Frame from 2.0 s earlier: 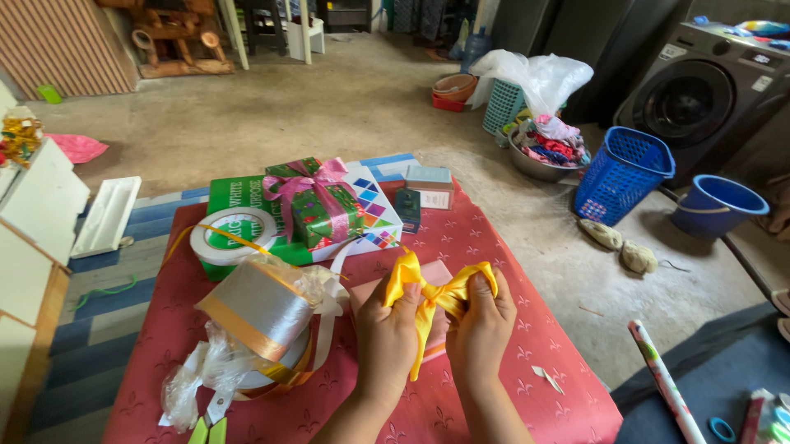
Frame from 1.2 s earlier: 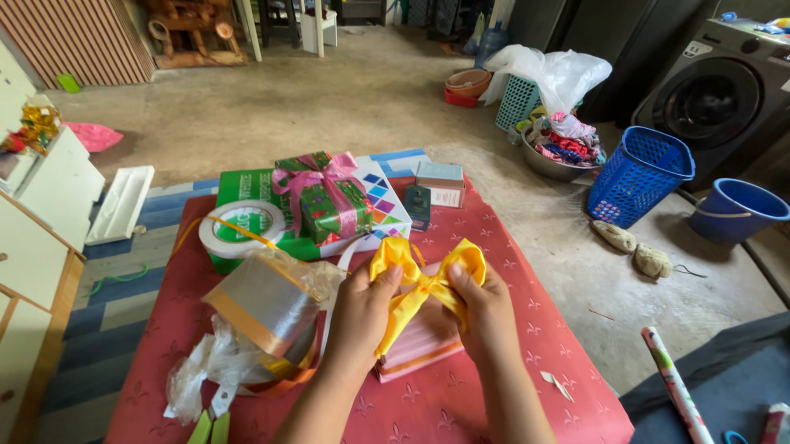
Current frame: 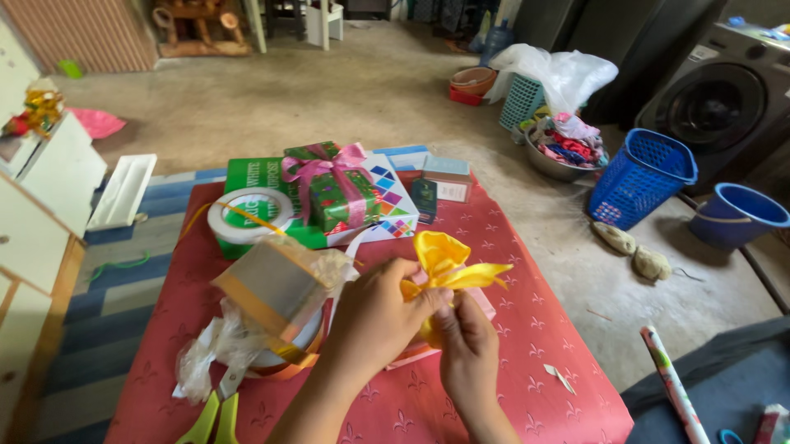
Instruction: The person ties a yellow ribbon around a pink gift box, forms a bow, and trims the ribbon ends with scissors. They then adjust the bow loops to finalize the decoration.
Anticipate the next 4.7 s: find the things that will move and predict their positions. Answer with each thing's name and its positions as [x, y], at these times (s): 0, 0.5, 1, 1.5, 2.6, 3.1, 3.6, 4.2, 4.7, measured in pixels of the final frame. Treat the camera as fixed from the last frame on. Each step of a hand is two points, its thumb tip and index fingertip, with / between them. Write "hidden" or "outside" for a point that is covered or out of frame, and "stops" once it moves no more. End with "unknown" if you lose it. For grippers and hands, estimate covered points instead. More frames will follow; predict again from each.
yellow satin bow: [438, 282] [433, 282] [433, 294] [435, 284] [441, 331] [443, 325] [447, 323] [439, 330] [441, 327]
left hand: [442, 293]/[417, 276] [434, 286]/[433, 286] [429, 294]/[430, 296] [433, 293]/[421, 288] [434, 336]/[429, 328] [445, 327]/[430, 330] [448, 333]/[446, 332] [428, 349]/[436, 329] [433, 341]/[432, 324]
right hand: [443, 307]/[439, 318] [479, 310]/[459, 310] [490, 316]/[459, 303] [428, 323]/[438, 318] [467, 335]/[451, 314] [446, 353]/[459, 337] [477, 322]/[460, 332] [463, 336]/[453, 333] [448, 330]/[441, 339]

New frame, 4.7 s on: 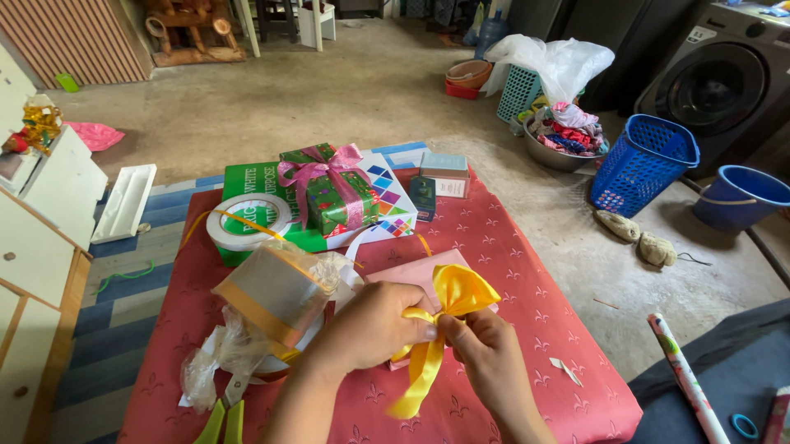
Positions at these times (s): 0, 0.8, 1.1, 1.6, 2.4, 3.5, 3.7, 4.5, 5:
yellow satin bow: [441, 318] [441, 299] [446, 296] [461, 285] [458, 285] [455, 291] [461, 298] [457, 298] [452, 294]
left hand: [433, 333]/[431, 316] [409, 285]/[410, 283] [416, 261]/[412, 270] [433, 284]/[424, 280] [456, 305]/[449, 286] [446, 282]/[446, 288] [449, 287]/[450, 297] [445, 289]/[442, 287] [444, 284]/[441, 280]
right hand: [448, 321]/[442, 330] [442, 301]/[440, 292] [446, 297]/[440, 293] [464, 282]/[461, 276] [473, 279]/[457, 283] [471, 285]/[455, 281] [493, 281]/[479, 276] [488, 298]/[481, 288] [479, 277]/[485, 280]

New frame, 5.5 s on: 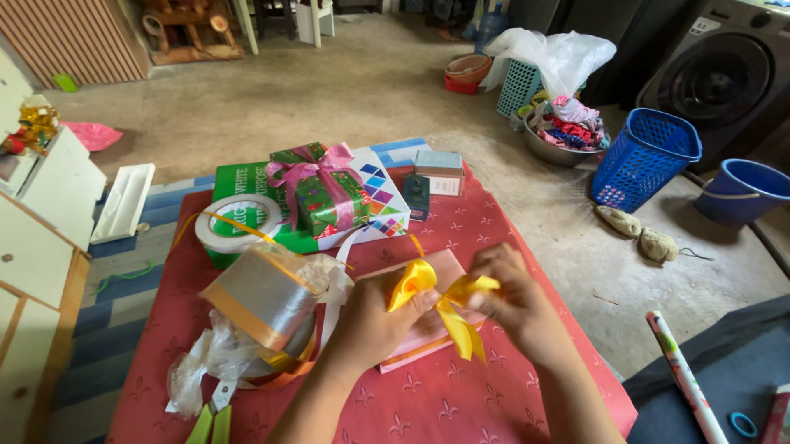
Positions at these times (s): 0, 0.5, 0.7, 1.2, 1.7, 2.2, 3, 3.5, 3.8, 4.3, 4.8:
yellow satin bow: [442, 300] [445, 304] [435, 285] [427, 280] [454, 275] [442, 299] [433, 281] [427, 290] [426, 290] [426, 287] [427, 283]
left hand: [435, 297]/[428, 297] [432, 304]/[426, 300] [425, 285]/[422, 282] [389, 261]/[410, 262] [411, 263]/[411, 275] [428, 269]/[417, 264] [411, 305]/[405, 294] [367, 297]/[364, 281] [374, 288]/[368, 280] [379, 295]/[369, 279] [408, 341]/[411, 329]
right hand: [469, 301]/[469, 295] [461, 277]/[469, 276] [470, 290]/[479, 240] [463, 271]/[464, 248] [523, 274]/[508, 251] [463, 310]/[454, 295] [454, 306]/[445, 282] [451, 310]/[438, 290] [445, 308]/[433, 291] [435, 301]/[437, 287] [443, 300]/[436, 278]

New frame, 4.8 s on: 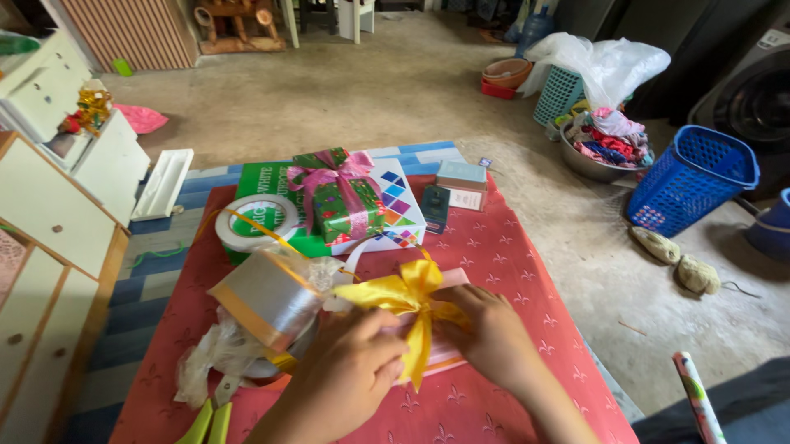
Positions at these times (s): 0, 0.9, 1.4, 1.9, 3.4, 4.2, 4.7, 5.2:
yellow satin bow: [423, 305] [418, 312] [416, 308] [433, 314] [433, 381] [389, 325] [382, 349] [336, 301]
pink gift box: [426, 327] [426, 327] [426, 327] [426, 327] [422, 322] [418, 350] [409, 389] [358, 360]
wide ribbon roll in plastic wrap: [268, 298] [285, 300] [256, 306] stops
left hand: [396, 365]/[401, 353] [290, 351]/[273, 287] [325, 327]/[326, 307] [419, 323]/[426, 305] [408, 399]/[406, 375] [374, 325]/[367, 319] [360, 347]/[362, 341] [322, 308]/[329, 296]
right hand: [439, 323]/[435, 299] [435, 331]/[431, 311] [452, 321]/[453, 290] [451, 339]/[451, 318] [456, 313]/[450, 268] [440, 417]/[479, 320] [463, 431]/[448, 301] [379, 380]/[402, 283]

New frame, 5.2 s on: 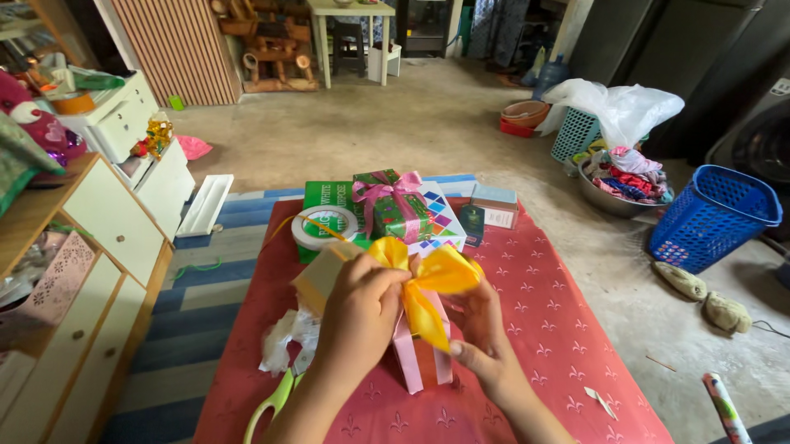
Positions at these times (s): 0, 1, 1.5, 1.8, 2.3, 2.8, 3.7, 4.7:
yellow satin bow: [411, 280] [442, 347] [451, 319] [473, 309] [474, 302] [455, 291] [476, 296] [488, 299]
pink gift box: [423, 335] [447, 380] [462, 326] [481, 333] [475, 341] stops
left hand: [399, 285]/[405, 276] [426, 362]/[434, 330] [433, 332]/[447, 314] [456, 333]/[465, 305] [463, 345]/[463, 317] [437, 322]/[437, 294] [469, 341]/[463, 318] [361, 305]/[354, 280]
right hand: [446, 348]/[460, 273] [431, 368]/[482, 366] [489, 342]/[512, 300] [515, 334]/[517, 329] [529, 345]/[556, 313] [463, 363]/[470, 309] [470, 370]/[478, 325] [540, 344]/[540, 309]

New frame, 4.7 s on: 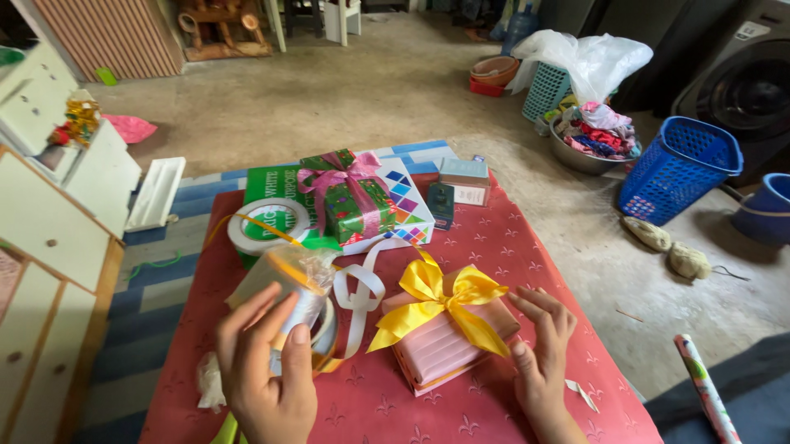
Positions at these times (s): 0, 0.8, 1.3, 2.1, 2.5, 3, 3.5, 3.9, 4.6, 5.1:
yellow satin bow: [444, 302] [444, 302] [444, 302] [444, 302] [444, 302] [453, 294] [435, 296] [434, 230] [450, 212] [445, 217]
wide ribbon roll in plastic wrap: [284, 290] [267, 258] [530, 209] [507, 235] stops
thin yellow ribbon strip: [258, 223] [258, 223] [258, 223] [316, 220] [409, 257] [404, 392] [385, 374] [411, 234] [445, 241] [434, 253]
left hand: [305, 326]/[293, 298] [250, 282]/[236, 270] [500, 239]/[487, 200] [308, 220]/[302, 221] [384, 251]/[378, 249] [449, 309]/[443, 303] [413, 298]/[418, 298] [417, 225]/[414, 222] [441, 228]/[433, 224] [440, 238]/[434, 236]
right hand: [513, 341]/[512, 296] [528, 319]/[517, 298] [545, 215]/[538, 199] [565, 219]/[569, 202] [439, 276]/[430, 284] [463, 302]/[458, 305] [451, 302]/[452, 286] [454, 238]/[438, 241] [462, 232]/[452, 226] [490, 229]/[494, 225]

